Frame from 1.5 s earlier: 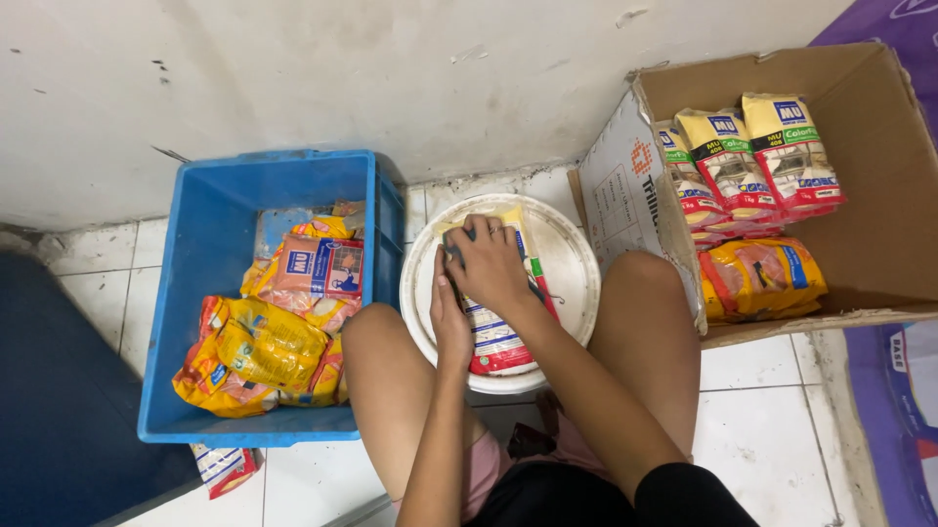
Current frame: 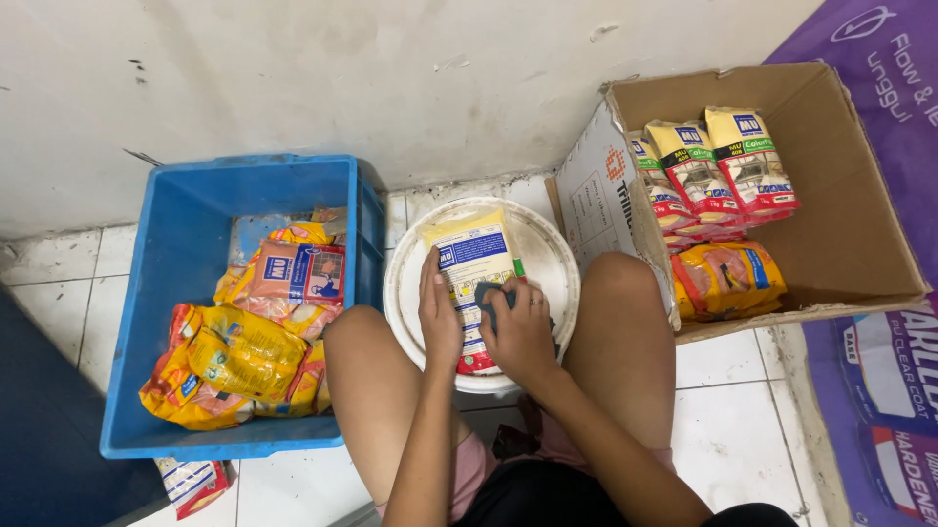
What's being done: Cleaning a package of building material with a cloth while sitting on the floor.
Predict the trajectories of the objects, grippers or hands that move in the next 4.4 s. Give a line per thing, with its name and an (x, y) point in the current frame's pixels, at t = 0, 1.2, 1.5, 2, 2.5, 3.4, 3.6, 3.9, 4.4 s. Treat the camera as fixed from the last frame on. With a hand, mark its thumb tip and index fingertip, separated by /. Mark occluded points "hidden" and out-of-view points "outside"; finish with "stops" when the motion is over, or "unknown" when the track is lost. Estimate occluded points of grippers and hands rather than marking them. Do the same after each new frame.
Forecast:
dark blue-grey cloth: (491, 296) (483, 299) (464, 247) (476, 300) (457, 268) (460, 288) (453, 247) (470, 239) (480, 267)
right hand: (486, 312)/(489, 303) (480, 317)/(481, 305) (458, 263)/(462, 250) (474, 322)/(474, 306) (449, 293)/(444, 276) (456, 310)/(450, 291) (449, 263)/(451, 248) (465, 256)/(471, 242) (474, 280)/(478, 270)

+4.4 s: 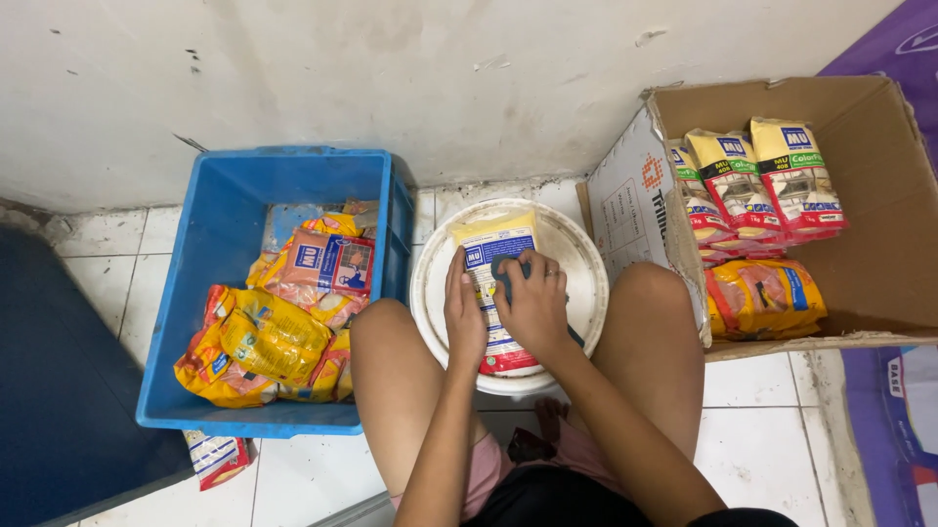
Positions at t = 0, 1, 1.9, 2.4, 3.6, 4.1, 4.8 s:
dark blue-grey cloth: (507, 269) (499, 248) (496, 237) (511, 298) (497, 244) (510, 302) (505, 283)
left hand: (463, 276)/(464, 248) (482, 284)/(465, 250) stops
right hand: (500, 282)/(505, 272) (492, 262)/(498, 251) (489, 250)/(495, 239) (506, 314)/(510, 302) (491, 257)/(497, 246) (505, 320)/(510, 309) (499, 300)/(505, 289)

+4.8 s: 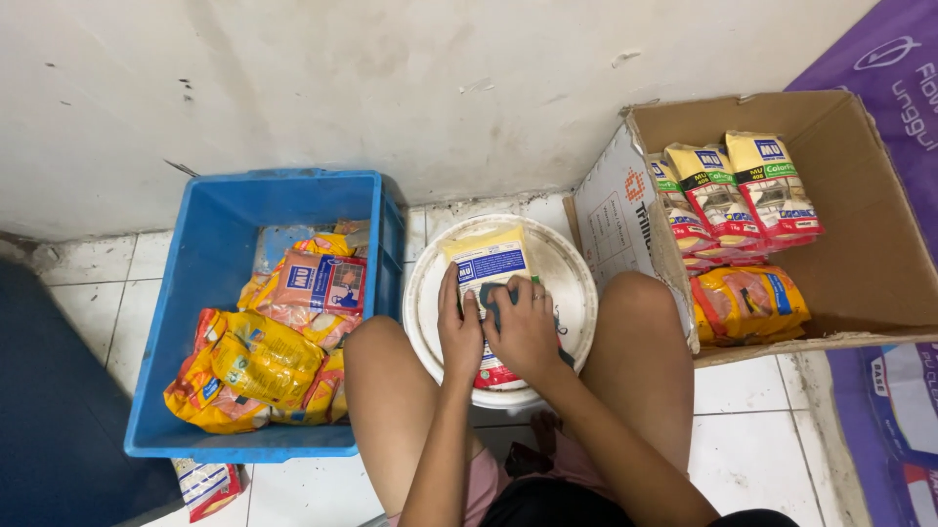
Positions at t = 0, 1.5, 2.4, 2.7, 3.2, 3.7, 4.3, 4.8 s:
dark blue-grey cloth: (495, 296) (488, 266) (491, 280) (499, 313) (493, 286) (493, 276) (500, 299) (502, 308)
right hand: (491, 313)/(496, 302) (482, 281)/(488, 270) (486, 296)/(492, 284) (495, 330)/(499, 317) (487, 302)/(492, 291) (487, 291)/(494, 280) (494, 313)/(500, 303) (496, 325)/(500, 314)

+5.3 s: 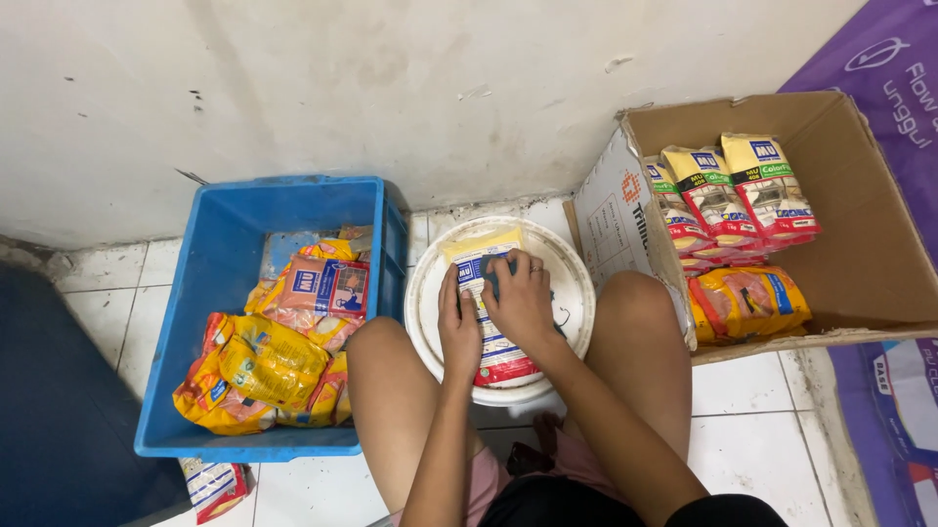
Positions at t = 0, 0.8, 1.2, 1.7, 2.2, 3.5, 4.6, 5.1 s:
dark blue-grey cloth: (495, 266) (498, 274) (503, 290) (500, 301) (484, 267) (495, 301) (497, 280) (497, 283)
right hand: (489, 282)/(495, 273) (491, 288)/(496, 276) (499, 305)/(503, 295) (495, 318)/(497, 305) (477, 286)/(483, 275) (492, 316)/(495, 304) (490, 295)/(496, 283) (491, 298)/(497, 285)

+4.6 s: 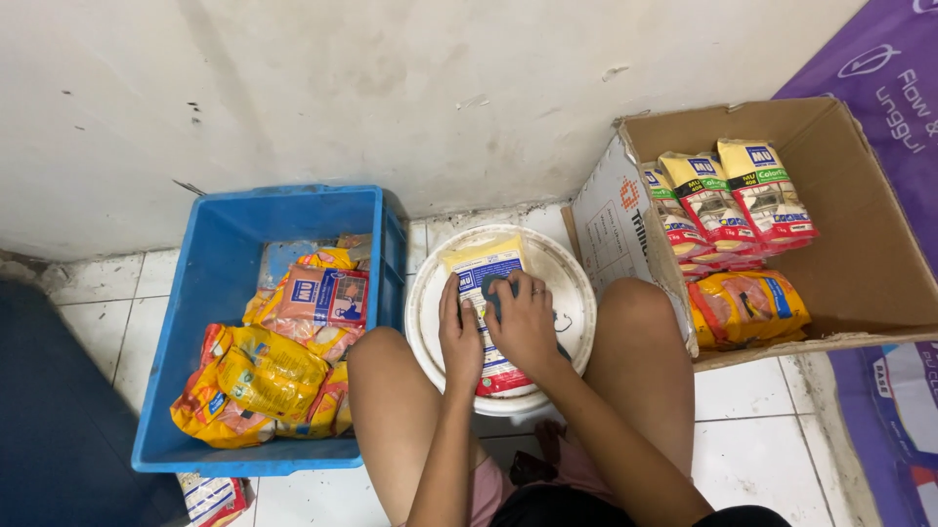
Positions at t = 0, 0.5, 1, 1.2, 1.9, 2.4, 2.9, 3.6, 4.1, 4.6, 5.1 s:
dark blue-grey cloth: (497, 288) (497, 291) (501, 327) (491, 301) (496, 299) (502, 316) (498, 301) (497, 294) (499, 285) (501, 328) (488, 289)
right hand: (490, 303)/(496, 292) (491, 306)/(496, 293) (496, 345)/(498, 332) (487, 319)/(491, 305) (491, 314)/(496, 302) (496, 333)/(499, 320) (493, 316)/(498, 304) (493, 311)/(498, 299) (494, 300)/(500, 287) (497, 345)/(499, 333) (482, 307)/(488, 294)

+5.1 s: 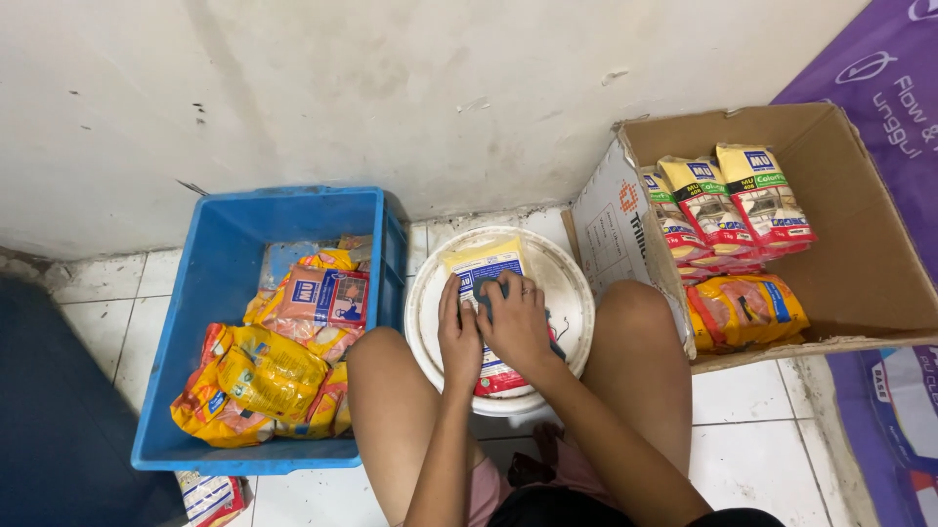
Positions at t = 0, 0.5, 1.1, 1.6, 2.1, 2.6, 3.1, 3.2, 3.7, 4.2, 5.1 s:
dark blue-grey cloth: (488, 290) (493, 302) (474, 345) (501, 251) (520, 322) (565, 318) (520, 326) (521, 312) (457, 280) (466, 272) (504, 256)
left hand: (466, 305)/(459, 278) (466, 305)/(458, 279) (438, 319)/(429, 292) (448, 319)/(444, 310) (457, 310)/(456, 319) (544, 301)/(538, 298) (482, 296)/(481, 279) (475, 307)/(467, 284) (431, 307)/(427, 289) (435, 312)/(434, 293) (458, 312)/(457, 292)
right hand: (482, 307)/(488, 294) (489, 319)/(491, 306) (471, 367)/(470, 360) (495, 264)/(500, 255) (516, 336)/(521, 328) (576, 315)/(573, 311) (512, 349)/(515, 321) (512, 331)/(514, 302) (449, 309)/(443, 285) (460, 296)/(456, 269) (495, 268)/(503, 241)

